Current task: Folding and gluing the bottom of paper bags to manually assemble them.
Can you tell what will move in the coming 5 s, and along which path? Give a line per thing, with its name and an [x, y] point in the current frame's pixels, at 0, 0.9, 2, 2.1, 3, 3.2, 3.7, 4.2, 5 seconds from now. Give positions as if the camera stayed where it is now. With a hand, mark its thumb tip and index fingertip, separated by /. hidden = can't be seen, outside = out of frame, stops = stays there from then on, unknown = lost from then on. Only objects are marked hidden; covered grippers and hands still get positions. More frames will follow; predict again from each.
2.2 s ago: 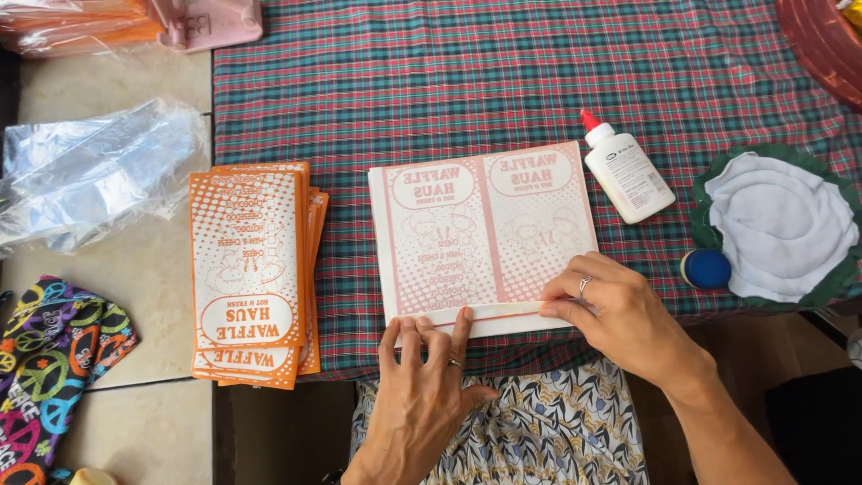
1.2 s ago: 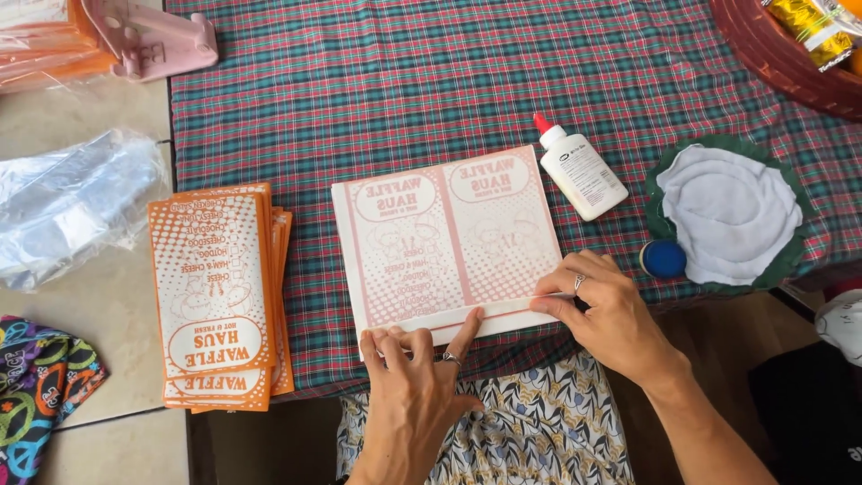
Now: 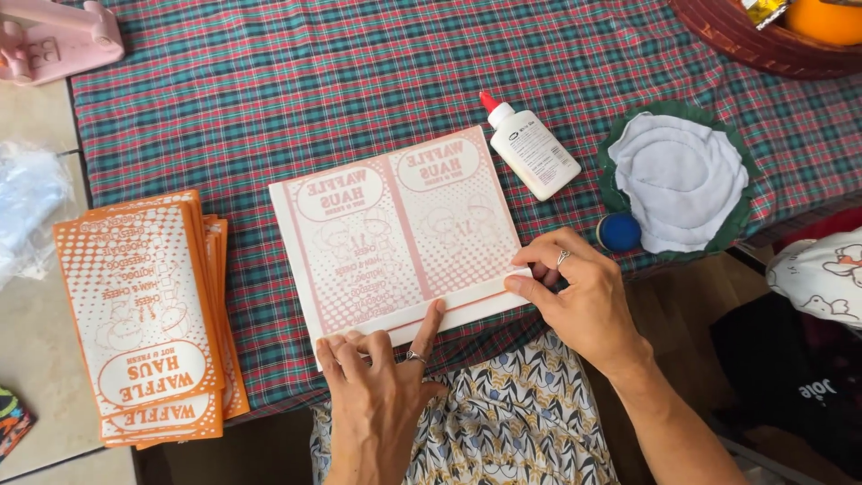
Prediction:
printed Waffle Haus paper sheet: [407, 233] [404, 235] [402, 242] [403, 239] [385, 246] [393, 250] [396, 245] [394, 249] [402, 239]
small round jar with blue lid: [618, 232] [485, 287] [480, 300] [533, 278] [402, 328] [366, 336] [375, 334] [374, 333] [386, 328]
left hand: [446, 396]/[441, 301] [435, 379]/[436, 299] [393, 357]/[434, 302] [385, 356]/[437, 298] [411, 370]/[358, 323] [425, 377]/[376, 330] [400, 354]/[378, 341] [400, 357]/[372, 344] [410, 345]/[385, 327]
right hand: [509, 278]/[515, 267] [487, 307]/[474, 295] [475, 327]/[465, 311] [531, 295]/[528, 279] [398, 357]/[408, 295] [375, 350]/[372, 298] [427, 341]/[418, 327] [427, 344]/[416, 332] [431, 333]/[420, 321]

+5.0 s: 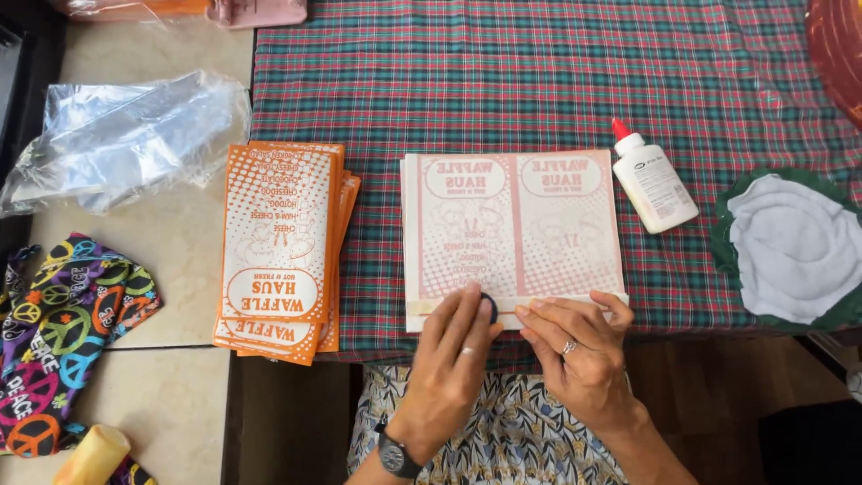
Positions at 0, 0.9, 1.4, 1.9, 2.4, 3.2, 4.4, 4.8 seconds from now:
printed Waffle Haus paper sheet: [519, 232] [512, 235] [508, 239] [504, 243] [479, 228] [500, 217] stops
small round jar with blue lid: [483, 309] [369, 274] stops
left hand: [502, 331]/[489, 306] [433, 311]/[426, 325] [444, 308]/[435, 339] [412, 296]/[427, 267] [497, 325]/[496, 311] [556, 331]/[533, 309] [568, 296]/[551, 300] [567, 297]/[551, 298]
right hand: [524, 325]/[517, 311] [519, 320]/[514, 310] [467, 318]/[473, 300] [502, 311]/[506, 311] [575, 301]/[565, 297] [574, 314]/[582, 309] [591, 302]/[599, 304] [592, 299]/[610, 307]

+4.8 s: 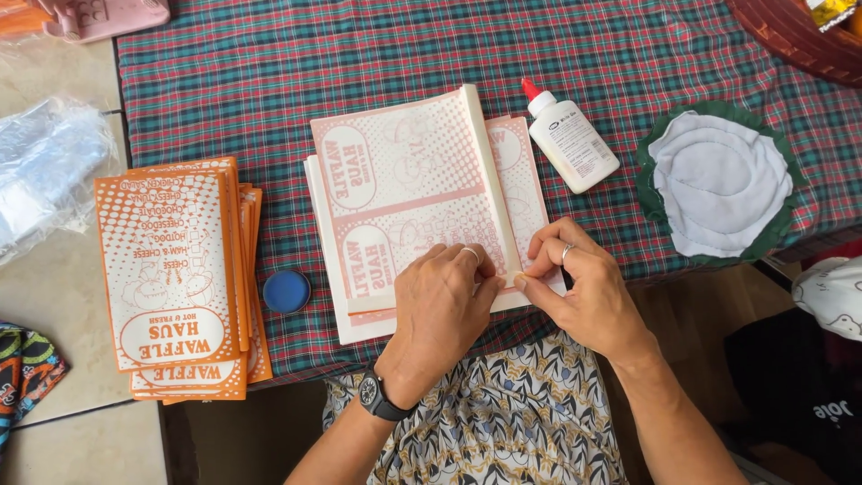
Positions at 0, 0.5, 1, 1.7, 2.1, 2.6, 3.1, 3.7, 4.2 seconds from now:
left hand: [497, 278]/[480, 283] [499, 281]/[483, 286] [460, 286]/[441, 299] [380, 312]/[363, 315] [373, 310]/[362, 321] [373, 312]/[357, 323] [363, 337]/[377, 311] [313, 302]/[278, 268] [410, 323]/[402, 294]
right hand: [520, 277]/[537, 283] [567, 304]/[530, 300] [545, 321]/[492, 299] [529, 319]/[475, 301] [524, 317]/[458, 306] [523, 316]/[457, 305] [513, 316]/[458, 306] [483, 323]/[449, 306] [496, 321]/[452, 306]

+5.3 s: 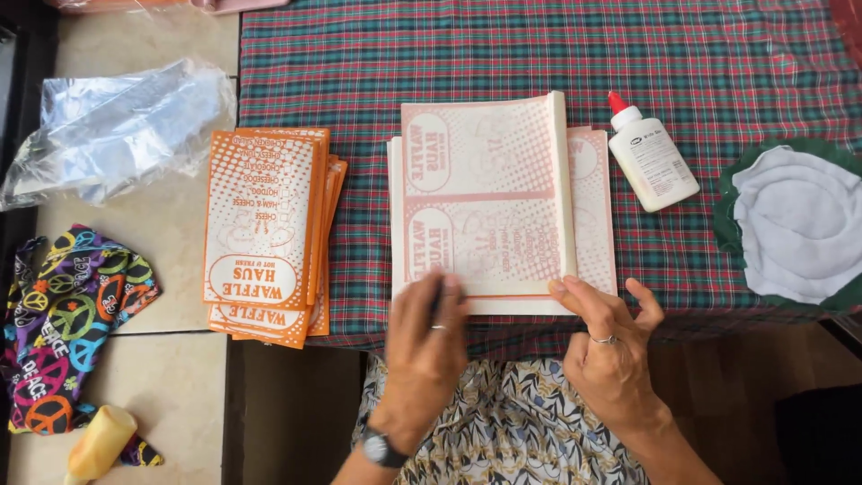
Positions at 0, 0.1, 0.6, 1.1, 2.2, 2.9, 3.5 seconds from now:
printed Waffle Haus paper sheet: [486, 197] [486, 194] [486, 197] [486, 199] [493, 198] [470, 208] [464, 215]
small round jar with blue lid: [439, 294] [383, 287] [396, 289] [398, 290] [589, 289] [659, 272] [556, 114]
left hand: [466, 305]/[452, 279] [408, 293]/[395, 266] [423, 296]/[411, 272] [425, 299]/[411, 274] [509, 325]/[492, 287] [496, 327]/[452, 293] [528, 328]/[538, 310]
right hand: [601, 320]/[567, 285] [600, 319]/[568, 284] [603, 315]/[567, 285] [598, 315]/[566, 288] [570, 298]/[592, 286] [634, 274]/[657, 255] [529, 123]/[548, 108]

